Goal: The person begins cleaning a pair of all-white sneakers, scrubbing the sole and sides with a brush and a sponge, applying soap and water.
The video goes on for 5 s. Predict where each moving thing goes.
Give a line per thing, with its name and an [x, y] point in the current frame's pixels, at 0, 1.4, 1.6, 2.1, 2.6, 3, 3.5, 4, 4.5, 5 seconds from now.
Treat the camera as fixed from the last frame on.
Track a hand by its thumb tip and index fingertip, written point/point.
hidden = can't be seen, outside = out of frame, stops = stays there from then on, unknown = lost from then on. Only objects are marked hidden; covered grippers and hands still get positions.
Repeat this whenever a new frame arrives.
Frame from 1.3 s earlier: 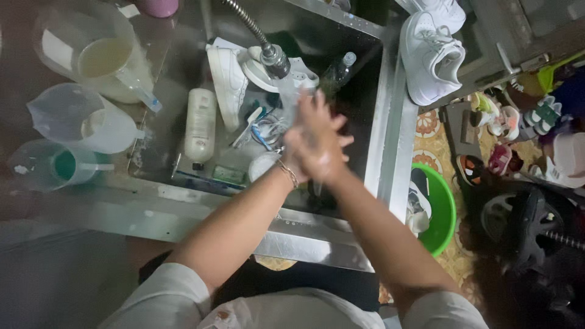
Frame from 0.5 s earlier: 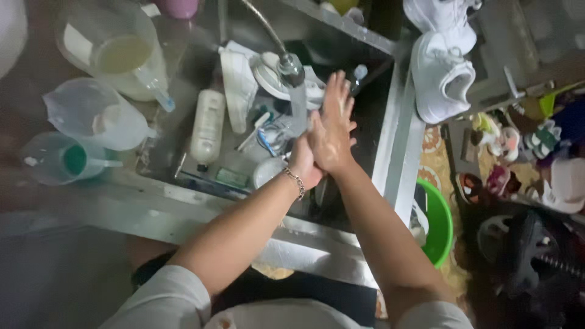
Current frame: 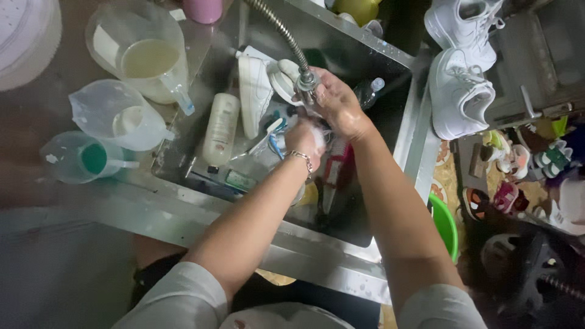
white shoelace bundle: [315, 137] [338, 152] [343, 152] [328, 141] [314, 127] [323, 126] [323, 127] [323, 128] hidden hidden
left hand: [306, 117]/[317, 119] [357, 132]/[356, 127] [355, 134]/[357, 130] [324, 117]/[345, 119] [271, 99]/[287, 96] [282, 97]/[314, 97] [300, 100]/[339, 93] [322, 117]/[318, 114] [292, 94]/[285, 88] [276, 94]/[278, 94]
right hand: [314, 87]/[304, 67] [349, 138]/[356, 116] [335, 143]/[349, 110] [333, 146]/[336, 116] [321, 108]/[314, 109] [364, 97]/[331, 114] [409, 127]/[388, 92] [336, 111]/[324, 113] [311, 115]/[305, 120] [322, 104]/[328, 98]

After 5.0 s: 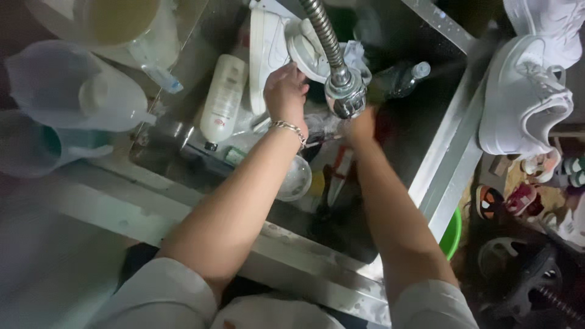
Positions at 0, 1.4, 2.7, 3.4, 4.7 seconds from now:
white shoelace bundle: hidden [351, 123] [374, 163] [383, 159] hidden
left hand: [294, 65]/[297, 63] [335, 109]/[345, 95] [383, 126]/[379, 146] [370, 109]/[382, 140] [360, 131]/[386, 138]
right hand: [350, 81]/[358, 74] [349, 132]/[361, 108] [367, 185]/[365, 177] [354, 168]/[373, 126] [378, 148]/[407, 108]

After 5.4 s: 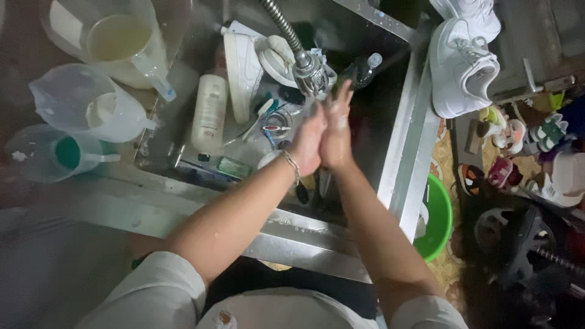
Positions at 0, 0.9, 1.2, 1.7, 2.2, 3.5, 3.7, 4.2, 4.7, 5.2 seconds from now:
white shoelace bundle: hidden [308, 108] [309, 117] hidden hidden [342, 108] [319, 112] [296, 116] [235, 85] outside
left hand: [317, 104]/[335, 102] [285, 77]/[306, 85] [262, 68]/[272, 59] [344, 108]/[348, 104] [329, 115]/[329, 106] [304, 93]/[316, 89] [306, 84]/[328, 90] [300, 95]/[297, 102] [195, 41]/[232, 75] outside
right hand: [324, 113]/[345, 80] [307, 112]/[307, 96] [306, 80]/[304, 82] [353, 99]/[364, 79] [337, 107]/[346, 83] [382, 103]/[344, 83] [357, 115]/[383, 83] [355, 118]/[357, 114] [334, 112]/[331, 108] [329, 110]/[321, 101]

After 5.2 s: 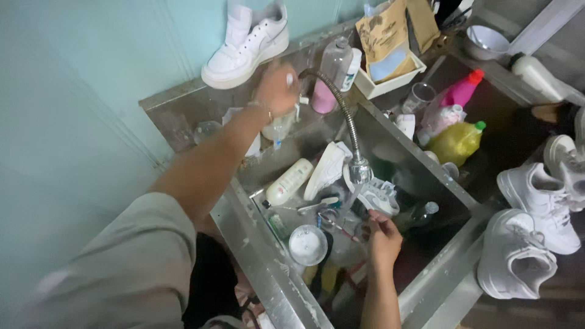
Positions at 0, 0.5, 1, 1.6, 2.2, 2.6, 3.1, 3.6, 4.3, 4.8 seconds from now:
white shoelace bundle: [290, 80] [280, 109] [280, 109] [280, 109] [280, 109] [280, 109] [280, 109] [280, 109] hidden hidden
white unlaced sneaker: [327, 170] [327, 170] [322, 166] [333, 207] [351, 220] [361, 226] [357, 226] [354, 217] [354, 219] [340, 226]
left hand: [295, 78]/[296, 78] [326, 175]/[326, 172] [310, 193]/[306, 173] [330, 216]/[331, 220] [337, 181]/[329, 188] [338, 206]/[345, 196] [331, 205]/[342, 191] [334, 184]/[329, 169] [317, 143]/[317, 132] [344, 190]/[333, 193]
right hand: [373, 220]/[370, 210] [363, 215]/[362, 212] [366, 216]/[363, 214] [349, 207]/[339, 221] [356, 207]/[345, 211] [372, 209]/[357, 215] [369, 209]/[355, 215] [368, 210]/[352, 215] [350, 220]/[362, 207] [356, 243]/[354, 220]

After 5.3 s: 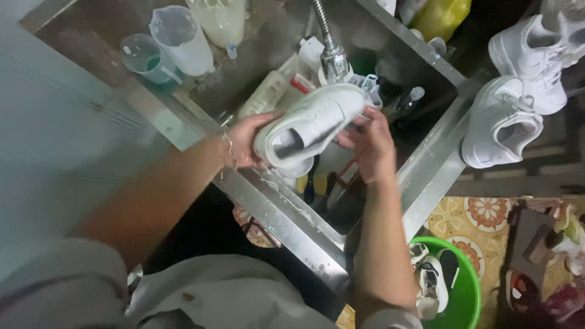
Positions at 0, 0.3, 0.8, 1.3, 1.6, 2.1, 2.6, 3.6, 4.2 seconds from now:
white unlaced sneaker: [311, 125] [300, 133] [293, 137] [282, 113] [276, 108] [291, 108] [301, 116] [320, 145] [313, 121]
black scrub brush: [310, 183] [310, 183] [310, 183] [310, 165] [328, 152] [330, 159] [333, 169] [330, 168] [298, 158]
left hand: [282, 113]/[292, 132] [274, 132]/[283, 147] [268, 128]/[285, 144] [254, 118]/[267, 113] [250, 102]/[274, 104] [270, 102]/[279, 101] [292, 100]/[293, 102] [314, 129]/[314, 139] [299, 109]/[309, 112]
right hand: [373, 120]/[363, 111] [293, 156]/[317, 144] [365, 117]/[358, 123] [300, 173]/[308, 176] [323, 163]/[334, 167] [301, 163]/[302, 168] [350, 191]/[349, 175] [338, 187]/[342, 187] [301, 162]/[299, 163]

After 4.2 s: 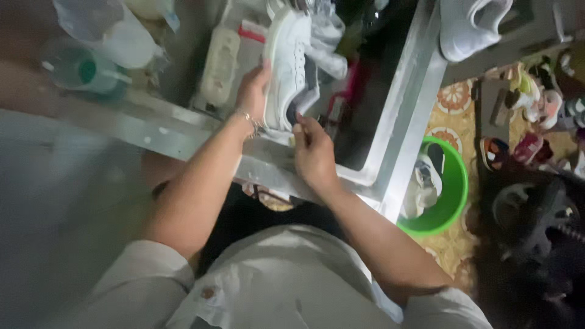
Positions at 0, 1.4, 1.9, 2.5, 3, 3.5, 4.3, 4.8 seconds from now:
white unlaced sneaker: [288, 71] [296, 79] [284, 60] [281, 53] [294, 74] [291, 77] [293, 89] [297, 89]
black scrub brush: [295, 117] [307, 109] [292, 108] [286, 102] [299, 112] [308, 110] [295, 130] [325, 111]
left hand: [271, 63]/[279, 62] [279, 66]/[282, 81] [272, 55]/[278, 68] [264, 56]/[268, 68] [275, 59]/[280, 75] [271, 64]/[269, 81] [282, 79]/[283, 88] [284, 82]/[284, 90]
right hand: [299, 119]/[296, 121] [312, 88]/[309, 91] [304, 111]/[302, 110] [295, 110]/[294, 116] [310, 91]/[304, 94] [309, 102]/[309, 107] [318, 136]/[320, 138] [334, 125]/[337, 127]

